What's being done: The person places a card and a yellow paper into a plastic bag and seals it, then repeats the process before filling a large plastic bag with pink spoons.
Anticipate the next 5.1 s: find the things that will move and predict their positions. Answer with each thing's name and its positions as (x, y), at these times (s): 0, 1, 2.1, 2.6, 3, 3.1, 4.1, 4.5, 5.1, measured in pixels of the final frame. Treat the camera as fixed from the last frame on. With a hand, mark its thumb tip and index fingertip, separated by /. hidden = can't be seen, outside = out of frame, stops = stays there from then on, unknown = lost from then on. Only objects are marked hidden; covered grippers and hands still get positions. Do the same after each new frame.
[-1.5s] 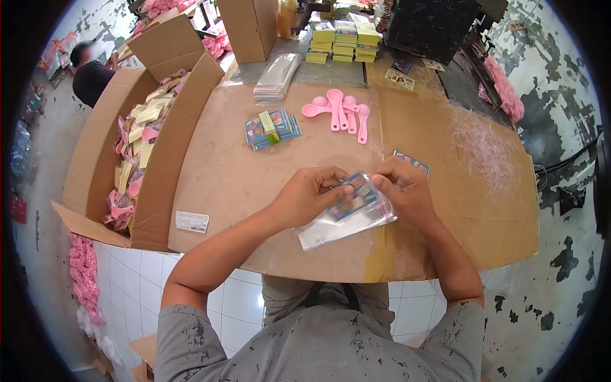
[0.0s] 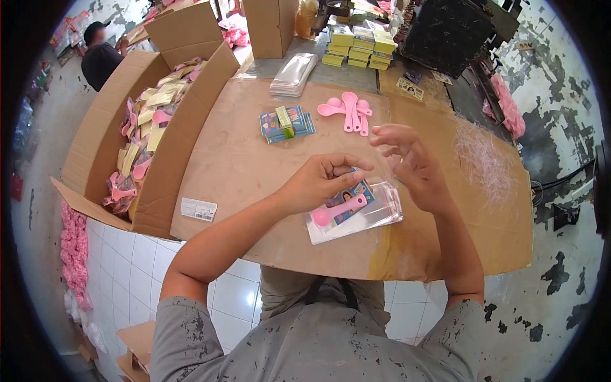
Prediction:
blue picture card with yellow back: (347, 200) (354, 203) (352, 199) (356, 196) (362, 195) (361, 198) (365, 189) (367, 192) (369, 185)
clear plastic bag: (342, 203) (351, 206) (350, 202) (355, 201) (361, 200) (360, 202) (364, 194) (366, 196) (368, 191)
pink plastic spoon: (338, 209) (340, 226) hidden (349, 221) (357, 221) (356, 224) (358, 214) (360, 216) (363, 213)
left hand: (360, 176)/(367, 172) (354, 167)/(365, 156) (351, 170)/(357, 149) (352, 161)/(358, 155) (352, 161)/(357, 150) (349, 156)/(354, 144) (356, 166)/(362, 161) (354, 171)/(364, 166) (356, 171)/(363, 160)
right hand: (387, 162)/(382, 154) (378, 151)/(378, 135) (501, 160)/(500, 148) (392, 186)/(389, 167) (375, 182)/(369, 170) (374, 185)/(368, 173) (384, 173)/(380, 165) (388, 175)/(381, 168) (385, 173)/(380, 154)

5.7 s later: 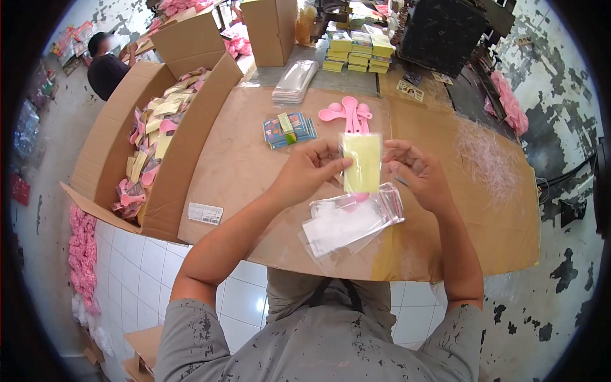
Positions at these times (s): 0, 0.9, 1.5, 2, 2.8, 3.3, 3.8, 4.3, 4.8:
blue picture card with yellow back: hidden (419, 169) (419, 169) (385, 207) (396, 172) (362, 178) (331, 176) (328, 178) (341, 189)
clear plastic bag: hidden hidden (350, 209) (345, 212) (344, 205) (346, 201) (335, 188) (334, 188) (339, 197)
pink plastic spoon: hidden hidden hidden hidden (356, 119) (356, 119) (356, 119) (366, 105) (381, 166)
left hand: (345, 159)/(348, 155) (357, 234)/(371, 180) (351, 188)/(358, 172) (352, 183)/(354, 180) (360, 180)/(358, 154) (360, 182)/(361, 155) (348, 172)/(349, 149) (349, 168)/(350, 151) (355, 176)/(362, 160)
right hand: (391, 167)/(384, 148) (422, 174)/(424, 162) (428, 164)/(430, 157) (385, 209)/(380, 202) (398, 175)/(396, 161) (378, 189)/(378, 175) (366, 122)/(366, 125) (376, 117)/(375, 115) (398, 157)/(388, 150)

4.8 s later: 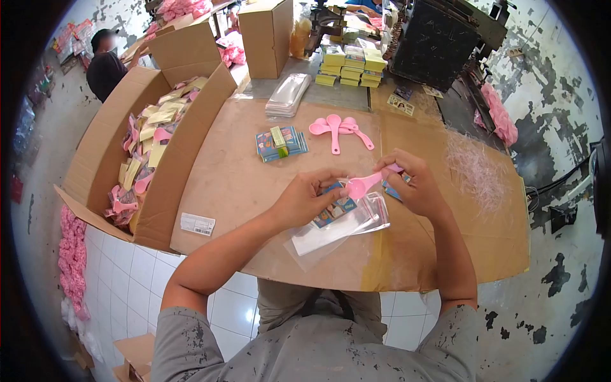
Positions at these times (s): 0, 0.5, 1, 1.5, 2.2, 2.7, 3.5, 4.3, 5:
blue picture card with yellow back: (333, 205) (337, 215) (340, 217) (343, 219) (343, 214) (345, 208) (356, 208) stops
clear plastic bag: (329, 211) (332, 218) (355, 189) (339, 223) (340, 218) (342, 213) (354, 212) stops
pink plastic spoon: (370, 180) (339, 209) (361, 185) (331, 245) (334, 237) (336, 232) (348, 230) stops
left hand: (346, 190)/(352, 175) (347, 191)/(356, 182) (342, 205)/(354, 166) (344, 191)/(351, 164) (341, 194)/(346, 165) (341, 182)/(350, 170) (346, 191)/(352, 184) (340, 192)/(348, 185) (343, 186)/(347, 178)
right hand: (387, 172)/(378, 166) (401, 171)/(362, 139) (371, 177)/(371, 169) (367, 163)/(367, 150) (425, 152)/(425, 152) (481, 175)/(481, 159) (372, 190)/(368, 185) (376, 192)/(370, 188) (372, 193)/(369, 177)

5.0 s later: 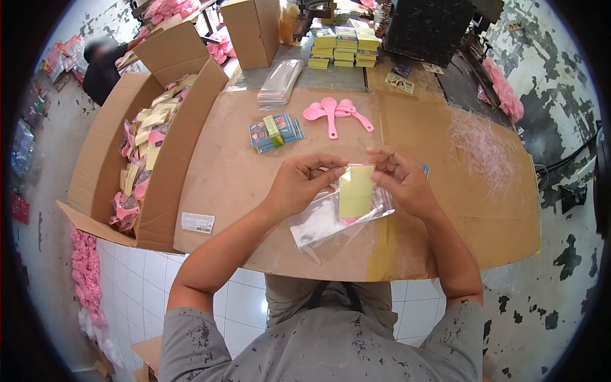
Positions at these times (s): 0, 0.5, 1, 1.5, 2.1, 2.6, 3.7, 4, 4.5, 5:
blue picture card with yellow back: (356, 192) (322, 125) hidden hidden hidden hidden hidden hidden hidden hidden
clear plastic bag: (355, 198) (325, 131) hidden hidden hidden hidden hidden hidden hidden hidden
pink plastic spoon: (350, 220) (340, 162) hidden hidden hidden hidden hidden hidden hidden hidden
blue picture card with yellow back: (398, 173) (398, 173) (408, 167) (382, 180) (381, 178) (342, 194) (328, 201) (326, 206) (329, 218) (397, 220)
clear plastic bag: hidden hidden (341, 211) (336, 209) (332, 207) (335, 205) (330, 202) (328, 207) (328, 218) (392, 205)
pink plastic spoon: (360, 117) (360, 117) (360, 117) (360, 117) (360, 117) (360, 117) (369, 172) (361, 177) (331, 210) (393, 205)
left hand: (340, 173)/(345, 163) (302, 144)/(302, 134) (347, 205)/(347, 183) (344, 185)/(342, 176) (348, 185)/(347, 161) (350, 189)/(351, 156) (347, 187)/(352, 163) (344, 192)/(351, 175) (347, 196)/(355, 180) (351, 209)/(365, 177)
right hand: (372, 178)/(367, 160) (392, 162)/(388, 142) (417, 166)/(419, 158) (396, 176)/(392, 166) (390, 172)/(388, 155) (365, 175)/(365, 170) (396, 157)/(388, 156) (378, 165)/(366, 139) (387, 186)/(351, 156) (408, 191)/(401, 187)

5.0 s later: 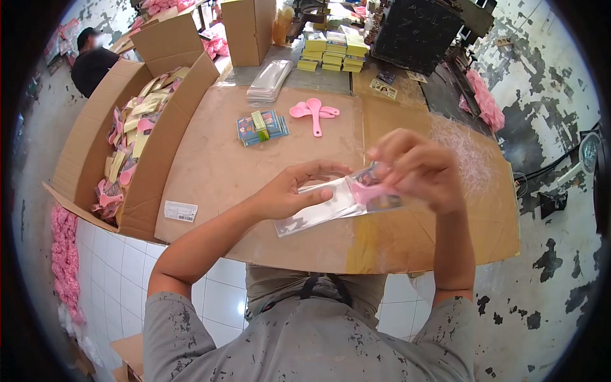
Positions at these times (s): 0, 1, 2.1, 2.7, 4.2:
blue picture card with yellow back: (378, 188) (349, 209) (347, 191) (347, 191) (352, 192)
clear plastic bag: (372, 189) (346, 210) (346, 196) (345, 194) (351, 197)
pink plastic spoon: (372, 192) (334, 230) (341, 217) (339, 215) (347, 217)
left hand: (332, 198)/(346, 170) (350, 184)/(354, 156) (339, 163)/(345, 152) (339, 168)/(343, 156) (341, 174)/(347, 169)
right hand: (387, 177)/(381, 172) (363, 164)/(364, 154) (377, 167)/(372, 161) (481, 145)/(485, 137) (370, 177)/(363, 170)

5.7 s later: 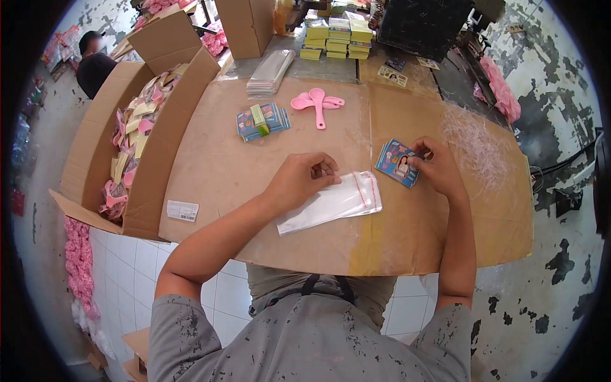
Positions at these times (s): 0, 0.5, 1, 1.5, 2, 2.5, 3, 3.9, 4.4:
blue picture card with yellow back: (398, 161) (378, 159) (350, 174) (309, 192) (310, 194) (320, 192) (319, 186) (311, 215) hidden
clear plastic bag: (327, 202) (323, 198) (329, 198) (323, 191) (322, 195) (327, 192) (323, 192) (327, 205) (353, 173)
pink plastic spoon: (318, 106) (318, 106) (318, 106) (318, 106) (350, 118) (369, 133) (366, 161) (331, 199) (359, 175)
pink plastic spoon: (305, 103) (305, 103) (305, 103) (305, 103) (339, 126) (358, 141) stops
pink plastic spoon: (305, 96) (305, 96) (305, 96) (305, 96) (334, 115) (344, 125) stops
left hand: (336, 182)/(333, 172) (342, 174)/(339, 161) (347, 186)/(350, 162) (339, 174)/(339, 146) (336, 180)/(339, 163) (341, 177)/(347, 155) (340, 172)/(345, 158) (342, 181)/(355, 172) (346, 197)/(362, 169)
right hand: (411, 162)/(414, 151) (387, 161)/(386, 144) (368, 169)/(368, 156) (326, 112)/(321, 98) (360, 134)/(347, 118) (379, 138)/(380, 128) (384, 155)/(377, 148) (385, 165)/(351, 153) (370, 160)/(367, 153)

